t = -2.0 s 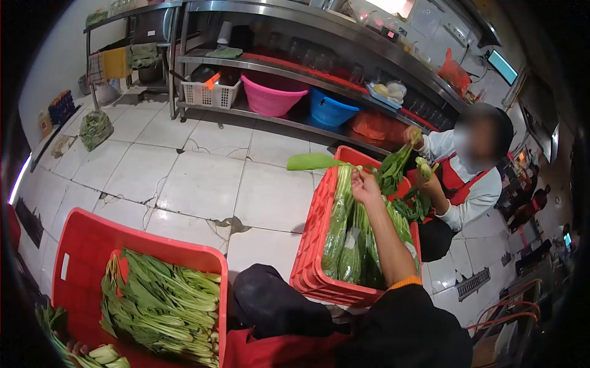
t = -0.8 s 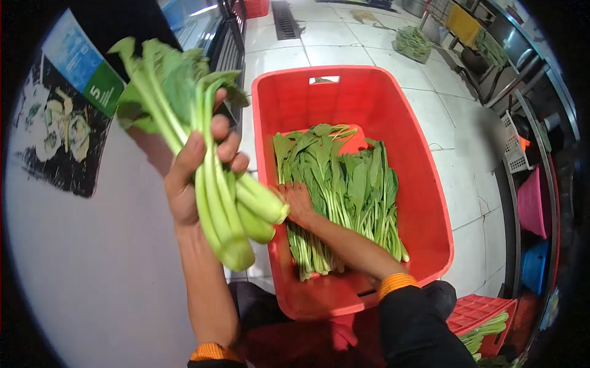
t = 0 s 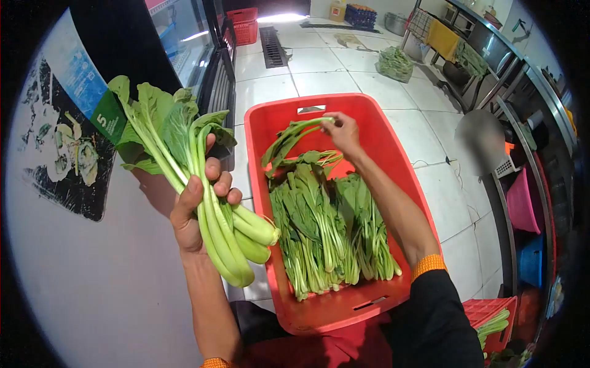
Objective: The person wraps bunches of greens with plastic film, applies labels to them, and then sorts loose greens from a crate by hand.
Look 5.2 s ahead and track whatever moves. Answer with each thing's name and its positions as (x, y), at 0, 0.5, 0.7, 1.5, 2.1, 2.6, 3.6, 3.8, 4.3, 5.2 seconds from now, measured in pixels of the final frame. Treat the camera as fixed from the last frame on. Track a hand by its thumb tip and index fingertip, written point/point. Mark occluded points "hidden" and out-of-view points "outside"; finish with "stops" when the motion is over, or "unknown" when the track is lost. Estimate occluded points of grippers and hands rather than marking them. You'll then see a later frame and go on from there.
bunch of leafy greens: (195, 179) (216, 188) (206, 192) (287, 181) (312, 200) (239, 187) (223, 188) (220, 188) (225, 199) (216, 194)
thin leafy green stalk: (290, 136) (303, 171) (303, 171) hidden hidden hidden hidden hidden hidden hidden
thick leafy green stalk: hidden (323, 218) (321, 206) (305, 140) (338, 177) (250, 173) (229, 170) (225, 169) hidden hidden
thin leafy green stalk: hidden hidden hidden hidden hidden (341, 228) (309, 168) (297, 144) (277, 195) hidden
thin leafy green stalk: hidden hidden hidden hidden hidden hidden hidden hidden (301, 267) (298, 141)
left hand: (188, 178)/(209, 137) (204, 171)/(226, 134) (195, 175)/(217, 136) (291, 167)/(315, 158) (289, 163)/(350, 157) (236, 165)/(261, 142) unknown
right hand: (323, 123)/(326, 118) (319, 262)/(341, 258) (338, 238)/(347, 235) (356, 231)/(352, 212) (379, 240)/(372, 205) (339, 254)/(347, 244) (369, 117)/(367, 113) (358, 120)/(360, 112) (321, 291)/(315, 285) (369, 93)/(379, 89)

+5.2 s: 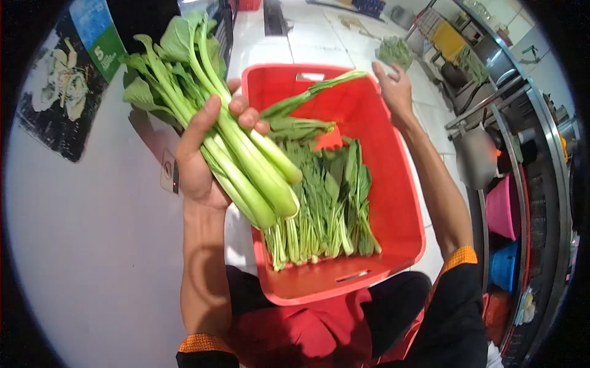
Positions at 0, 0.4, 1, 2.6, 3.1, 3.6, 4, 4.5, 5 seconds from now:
bunch of leafy greens: (221, 129) (239, 140) (233, 135) (301, 123) (288, 127) (273, 131) (259, 136) (251, 143) (253, 149)
thin leafy green stalk: (309, 94) (300, 138) hidden hidden hidden hidden hidden hidden hidden
left hand: (208, 99)/(238, 80) (217, 100)/(249, 86) (224, 101)/(254, 83) (313, 169)/(332, 151) unknown
right hand: (378, 68)/(387, 66) (326, 252)/(319, 245) (346, 196)/(342, 193) (335, 242)/(343, 235) unknown

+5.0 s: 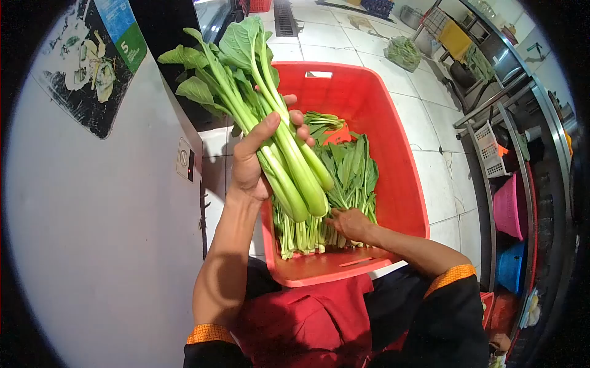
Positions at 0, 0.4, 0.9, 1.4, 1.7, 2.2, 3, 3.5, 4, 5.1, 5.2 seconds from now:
bunch of leafy greens: (265, 129) (250, 121) (256, 107) (248, 108) (251, 114) (252, 110) (266, 123) (279, 121) (262, 114) (301, 111) (300, 112)
thin leafy green stalk: hidden (344, 190) (367, 132) (337, 70) (315, 103) (315, 103) hidden hidden hidden hidden hidden
single green leaf: hidden hidden hidden hidden hidden (334, 177) (502, 267) hidden hidden hidden hidden
thick leafy green stalk: hidden hidden hidden hidden hidden hidden hidden hidden hidden (341, 63) (319, 96)
left hand: (269, 114)/(293, 97) (246, 114)/(276, 90) (252, 107)/(279, 87) (244, 103)/(270, 84) (238, 102)/(267, 82) (245, 101)/(272, 82) (231, 106)/(271, 94) (267, 109)/(292, 87) (264, 104)/(285, 84) (296, 113)/(336, 109) (301, 116)/(341, 111)
right hand: (341, 222)/(339, 215) (350, 219)/(358, 207) (377, 147)/(378, 142) (368, 66)/(371, 66) (345, 198)/(359, 199) (339, 210)/(343, 198) (503, 301)/(506, 297) (483, 254)/(484, 247) (307, 247)/(301, 244) (388, 157)/(383, 143) (359, 202)/(349, 189)

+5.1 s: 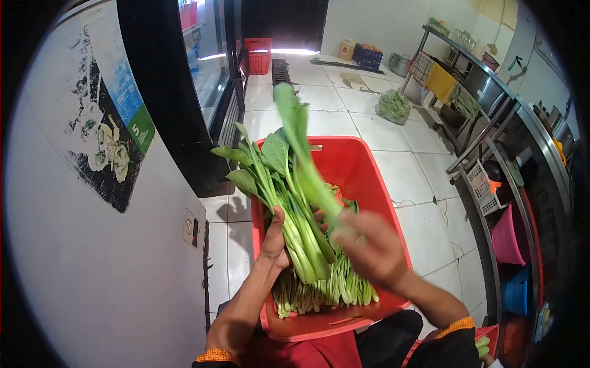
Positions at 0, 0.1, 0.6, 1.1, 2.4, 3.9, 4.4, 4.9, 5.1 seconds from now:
bunch of leafy greens: (281, 202) (280, 203) (268, 198) (266, 199) (248, 187) (250, 196) stops
thick leafy green stalk: (307, 166) (294, 190) (275, 188) (273, 195) (248, 180) (251, 190) (253, 196) hidden hidden
thin leafy green stalk: hidden hidden hidden hidden (303, 167) (287, 191) hidden hidden hidden
thin leafy green stalk: hidden hidden hidden hidden hidden (308, 202) (282, 192) hidden hidden
thin leafy green stalk: hidden hidden hidden hidden hidden hidden (321, 250) (305, 186) (294, 167)
left hand: (275, 207)/(313, 196) (279, 209)/(317, 197) (279, 205)/(288, 179) (269, 205)/(288, 188) (242, 199)/(264, 177) stops
right hand: (348, 242)/(342, 232) (329, 276)/(319, 267) (340, 268)/(342, 266) (316, 299)/(310, 294) (355, 147)/(362, 139) (351, 184)/(351, 176) (309, 280)/(324, 279) (335, 193)/(334, 187) (322, 197)/(319, 185)

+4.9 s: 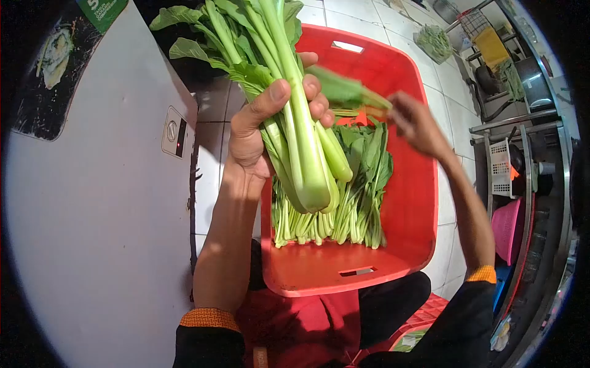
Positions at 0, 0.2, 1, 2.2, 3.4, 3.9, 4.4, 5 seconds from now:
bunch of leafy greens: (286, 92) (282, 92) (284, 93) (274, 88) (298, 74) hidden hidden (392, 145)
thin leafy green stalk: (348, 91) (339, 62) hidden hidden hidden hidden hidden hidden
left hand: (268, 83)/(313, 55) (271, 80)/(311, 55) (284, 84)/(320, 61) (281, 81)/(318, 58) (289, 89)/(319, 58) unknown
right hand: (389, 113)/(388, 104) (370, 112)/(370, 95) (322, 231)/(312, 223) (300, 238)/(297, 229) (313, 261)/(325, 255) unknown

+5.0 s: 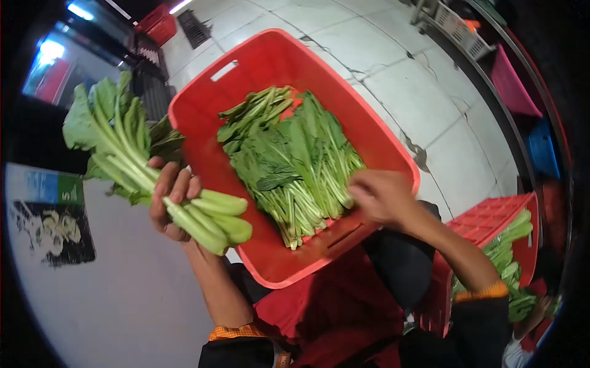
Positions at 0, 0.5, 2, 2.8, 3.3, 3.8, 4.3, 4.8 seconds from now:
bunch of leafy greens: (152, 179) (140, 185) (159, 164) (150, 144) (148, 170) (153, 170) (160, 161) (172, 160)
thick leafy green stalk: hidden (281, 176) (171, 62) (156, 126) (154, 158) hidden hidden hidden
thick leafy green stalk: hidden hidden hidden hidden (313, 144) (312, 142) (192, 49) (165, 152)
left hand: (152, 204)/(149, 158) (144, 198)/(144, 156) (149, 186)/(180, 137) (143, 149)/(175, 106) (136, 183)/(160, 120) (144, 180)/(160, 135) (158, 174)/(178, 125) (166, 157)/(184, 129)
right hand: (356, 193)/(361, 187) (301, 203)/(309, 198) (207, 75)/(203, 41) (200, 197)/(210, 132) (323, 171)/(335, 160) (334, 178)/(343, 165) (229, 73)/(234, 50) (319, 154)/(332, 144)

